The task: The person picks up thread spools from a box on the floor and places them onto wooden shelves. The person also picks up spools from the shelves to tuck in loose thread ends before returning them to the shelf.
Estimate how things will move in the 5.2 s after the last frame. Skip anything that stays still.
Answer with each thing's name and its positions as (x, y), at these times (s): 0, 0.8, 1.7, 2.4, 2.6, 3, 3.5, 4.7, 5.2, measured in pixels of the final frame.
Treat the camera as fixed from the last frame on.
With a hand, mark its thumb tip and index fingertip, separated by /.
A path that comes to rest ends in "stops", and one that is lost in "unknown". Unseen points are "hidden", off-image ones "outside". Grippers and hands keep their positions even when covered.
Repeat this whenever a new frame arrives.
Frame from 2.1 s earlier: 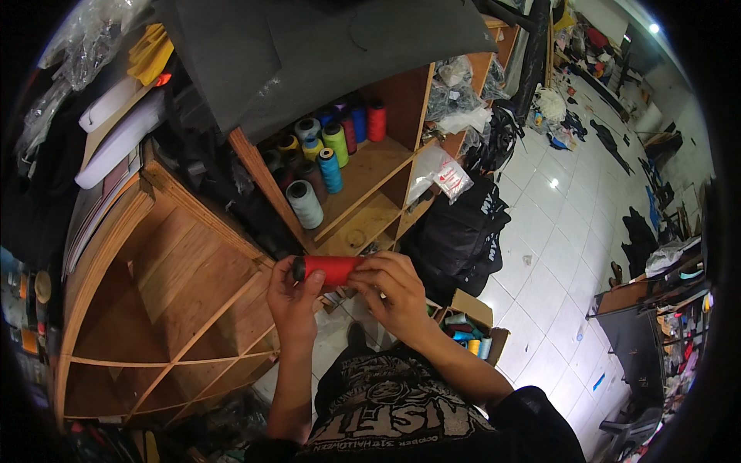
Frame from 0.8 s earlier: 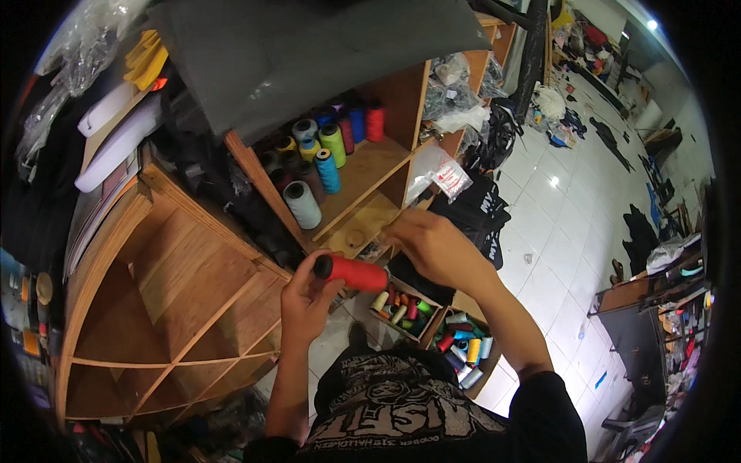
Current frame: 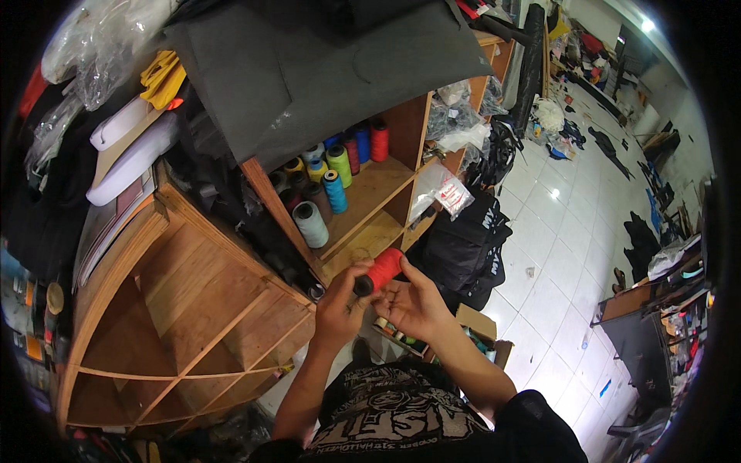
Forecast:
red thread spool: (380, 272) (377, 265) (351, 180) stops
large teal thread spool: hidden hidden hidden (424, 339) (424, 339) (421, 341) (426, 340) (413, 239) (366, 285)
neon green thread spool: hidden hidden hidden (428, 320) (428, 320) (427, 326) (397, 309) (332, 331) (354, 326)
left hand: (373, 293)/(365, 271) (369, 282)/(343, 242) (332, 310)/(317, 284) (400, 333)/(401, 327) (409, 331)/(413, 319) (419, 332)/(420, 320) (387, 307)/(384, 300) (340, 314)/(329, 299) (352, 298)/(355, 273)
right hand: (402, 264)/(382, 274) (378, 286)/(387, 254) (372, 193)/(374, 176) (421, 350)/(423, 346) (415, 346)/(423, 342) (413, 344)/(423, 350) (425, 341)/(432, 345) (441, 224)/(423, 227) (366, 268)/(358, 261)

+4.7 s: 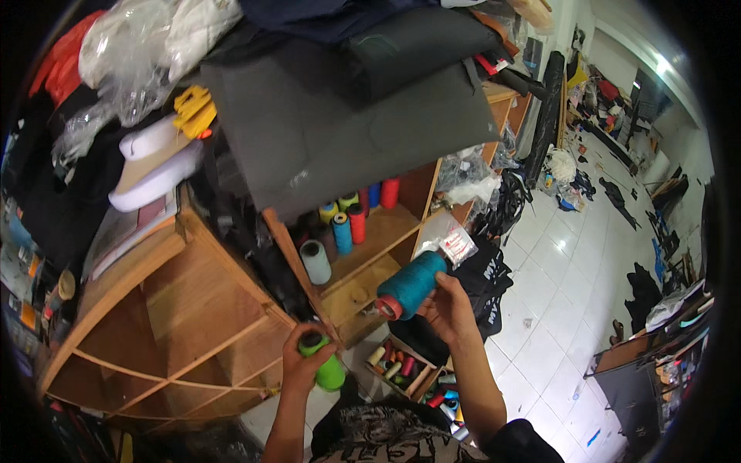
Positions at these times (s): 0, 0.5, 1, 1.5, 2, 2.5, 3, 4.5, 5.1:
large teal thread spool: (411, 286) (359, 326) (344, 312) (285, 322) (308, 333) (398, 229) (373, 208) stops
neon green thread spool: (323, 362) (344, 361) (337, 354) (289, 365) (298, 365) (313, 360) (299, 363) (331, 342) (323, 340)
left hand: (333, 347)/(324, 333) (345, 335)/(352, 312) (338, 321)/(333, 295) (277, 334)/(272, 307) (314, 346)/(291, 316) (332, 341)/(319, 317) (312, 344)/(299, 324) (299, 315)/(316, 300) (292, 315)/(307, 300)
right hand: (439, 275)/(422, 276) (362, 310)/(356, 301) (364, 356)/(363, 342) (366, 315)/(366, 315) (336, 338)/(335, 310) (387, 244)/(398, 223) (369, 221)/(375, 202) (349, 338)/(352, 333) (338, 344)/(338, 321)

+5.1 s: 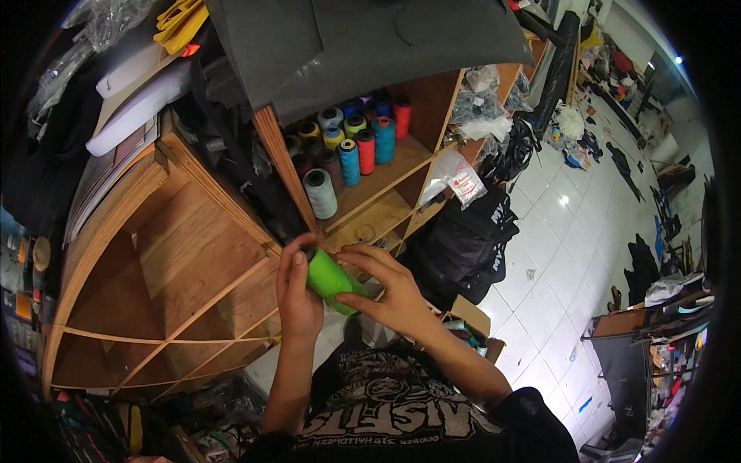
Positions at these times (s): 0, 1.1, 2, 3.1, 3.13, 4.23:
neon green thread spool: (332, 281) (332, 251) (344, 259) (377, 249) (382, 243) (400, 129)
left hand: (295, 254)/(312, 237) (296, 257)/(288, 245) (316, 265)/(299, 246) (383, 266)/(356, 222) (386, 265)/(357, 218) (380, 284)/(375, 264)
right hand: (349, 287)/(348, 259) (375, 302)/(375, 300) (357, 289)/(362, 222) (382, 274)/(390, 237) (387, 264)/(396, 229) (423, 167)/(425, 154)

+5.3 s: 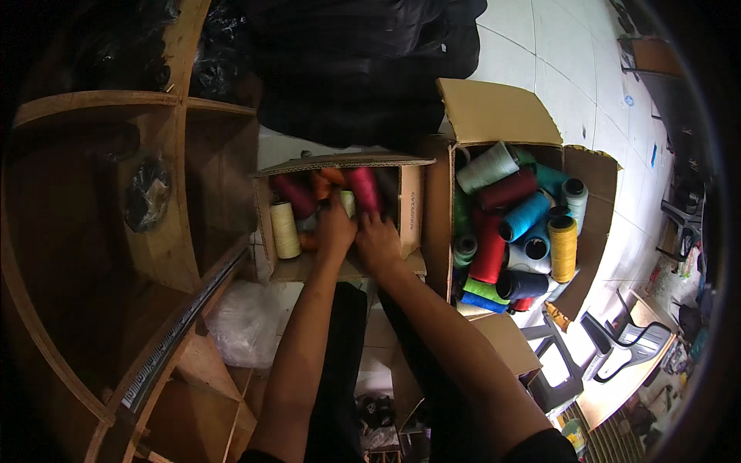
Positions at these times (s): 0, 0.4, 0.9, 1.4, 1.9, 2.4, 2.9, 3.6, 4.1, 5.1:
olive green thread spool: hidden (381, 234) (402, 249) (493, 381) hidden hidden hidden hidden hidden hidden
pink thread spool: (365, 190) (363, 191) (365, 195) (263, 352) hidden hidden hidden hidden hidden hidden
slim cream thread spool: (346, 204) (339, 192) (344, 191) (242, 373) hidden hidden hidden hidden hidden hidden
left hand: (354, 216)/(336, 194) (356, 188)/(327, 176) (364, 184)/(331, 171) (279, 322)/(248, 278) unknown
right hand: (362, 241)/(361, 229) (386, 253)/(396, 221) (416, 252)/(428, 227) (507, 310)/(515, 216) unknown

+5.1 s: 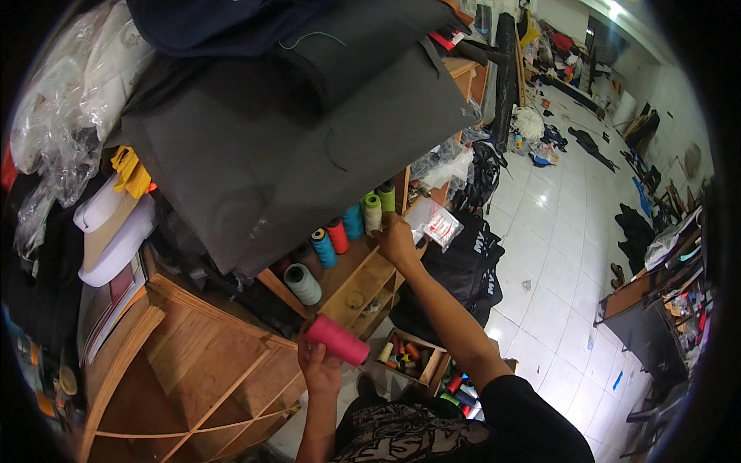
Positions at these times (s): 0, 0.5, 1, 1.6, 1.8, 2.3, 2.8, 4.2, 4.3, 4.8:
pink thread spool: (337, 340) (343, 321) (369, 275) (350, 275) (346, 276) (344, 287) (372, 322) (358, 237) stops
left hand: (321, 345)/(310, 322) (329, 332)/(316, 306) (375, 297)/(353, 273) (369, 300)/(343, 277) (362, 307)/(344, 285) (340, 313)/(350, 299) (342, 331)/(381, 325) (375, 370)/(380, 367) (379, 372)/(383, 371) (397, 362)/(395, 360)
right hand: (375, 233)/(385, 218) (379, 287)/(375, 279) (380, 266)/(390, 252) (370, 297)/(376, 287) (378, 299)/(382, 296) (392, 290)/(391, 283) (389, 329)/(375, 303) (421, 371)/(423, 371) (424, 389)/(425, 390) (407, 375)/(411, 373)

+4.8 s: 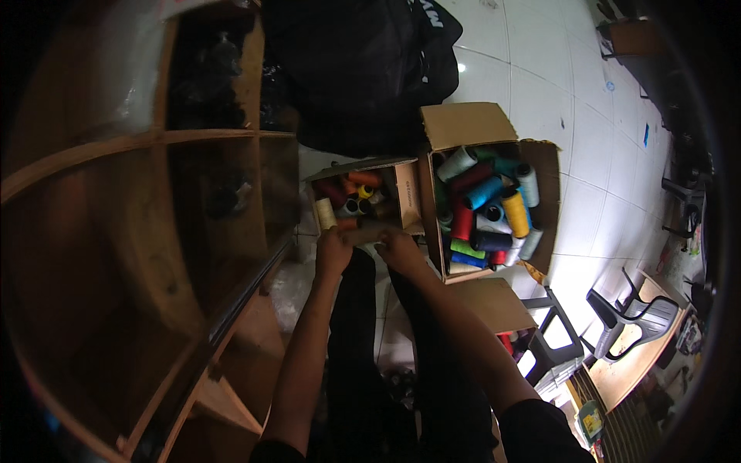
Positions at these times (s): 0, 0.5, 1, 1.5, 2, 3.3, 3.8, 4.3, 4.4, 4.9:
pale yellow thread spool: (325, 213) (320, 221) (314, 230) (306, 243) hidden outside outside outside outside (61, 407)
orange thread spool: (347, 223) (344, 224) (358, 227) (381, 231) outside hidden hidden hidden hidden hidden
grey-green thread spool: (348, 207) (348, 207) (338, 208) (383, 203) hidden outside outside hidden hidden hidden
left hand: (345, 237)/(341, 231) (335, 215)/(322, 197) (338, 217)/(328, 200) (289, 235)/(281, 213) (202, 425)/(197, 365) outside/(171, 447) outside/(150, 440) outside outside outside
right hand: (375, 246)/(379, 237) (340, 227)/(351, 198) (337, 229)/(348, 202) (388, 251)/(397, 203) outside/(315, 418) unknown

